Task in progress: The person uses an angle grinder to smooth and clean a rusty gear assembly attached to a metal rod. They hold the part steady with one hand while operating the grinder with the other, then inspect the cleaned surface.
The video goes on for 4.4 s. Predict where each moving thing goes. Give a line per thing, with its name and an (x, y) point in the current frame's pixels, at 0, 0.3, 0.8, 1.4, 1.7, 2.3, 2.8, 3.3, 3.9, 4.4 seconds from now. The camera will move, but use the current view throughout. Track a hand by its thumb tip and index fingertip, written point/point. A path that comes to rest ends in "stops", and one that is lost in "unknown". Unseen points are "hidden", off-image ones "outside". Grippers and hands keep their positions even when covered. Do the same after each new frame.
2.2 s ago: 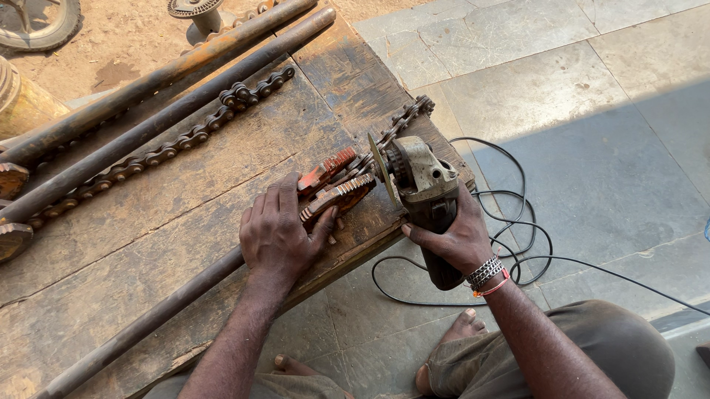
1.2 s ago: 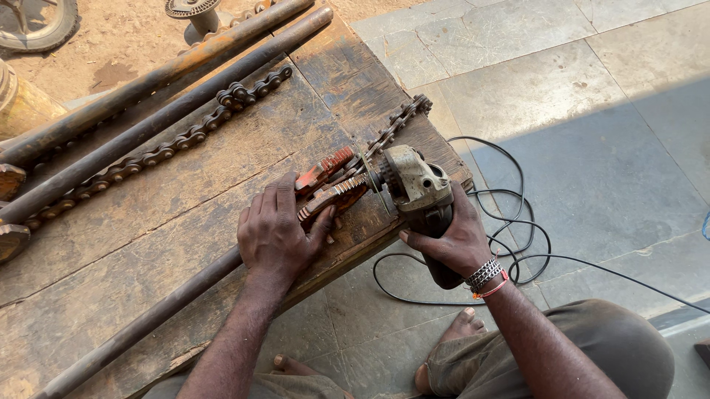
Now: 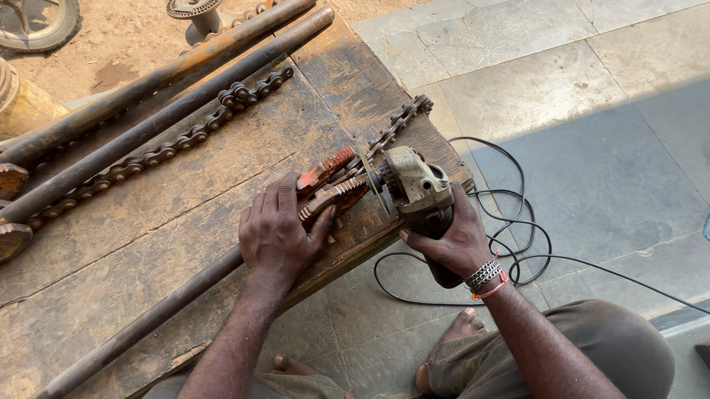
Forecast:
angle grinder with green disc: (426, 213) (426, 213) (426, 212) (426, 211) (426, 211) (425, 212) (426, 212) (426, 212) (425, 208) (465, 209)
left hand: (332, 209)/(291, 173) (333, 209)/(291, 173) (333, 209)/(291, 174) (333, 209)/(292, 173) (333, 209)/(291, 173) (332, 209)/(291, 173) (333, 208)/(290, 173) (333, 208)/(292, 173) (332, 213)/(289, 175) (469, 318)/(437, 266)
right hand: (405, 239)/(431, 191) (405, 239)/(433, 191) (405, 239)/(431, 191) (404, 238)/(432, 191) (405, 238)/(433, 191) (405, 238)/(433, 192) (405, 238)/(433, 190) (405, 238)/(433, 191) (407, 237)/(432, 188) (458, 225)/(452, 204)

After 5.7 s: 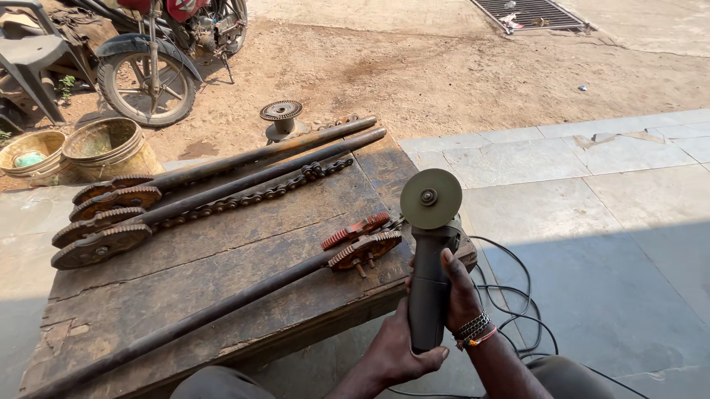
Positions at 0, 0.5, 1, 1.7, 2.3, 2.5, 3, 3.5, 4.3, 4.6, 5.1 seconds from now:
angle grinder with green disc: (430, 255) (425, 256) (435, 243) (439, 234) (434, 239) (433, 238) (433, 238) (438, 241) (440, 244) (452, 244) (443, 249)
left hand: (441, 355)/(420, 306) (432, 348)/(411, 298) (427, 340)/(407, 287) (351, 271)/(338, 231) (343, 273)/(334, 229) (344, 274)/(334, 230) (346, 271)/(338, 230) (340, 270)/(340, 229) stops
right hand: (454, 249)/(417, 256) (454, 246)/(412, 249) (419, 251)/(423, 243) (425, 240)/(430, 227) (420, 248)/(425, 230) (419, 248)/(425, 232) (418, 249)/(424, 227) (423, 253)/(433, 232) (424, 254)/(430, 235) (437, 253)/(441, 235) (428, 260)/(434, 234)

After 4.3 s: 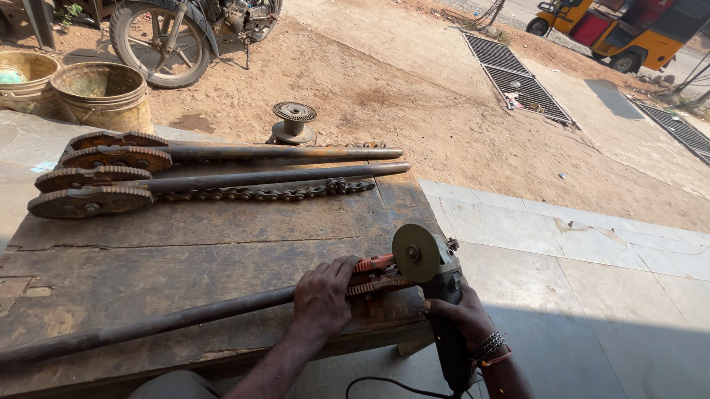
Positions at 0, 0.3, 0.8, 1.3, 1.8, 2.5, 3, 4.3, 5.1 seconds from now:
right hand: (427, 305)/(432, 286) (442, 308)/(443, 290) (431, 313)/(437, 287) (430, 311)/(435, 288) stops

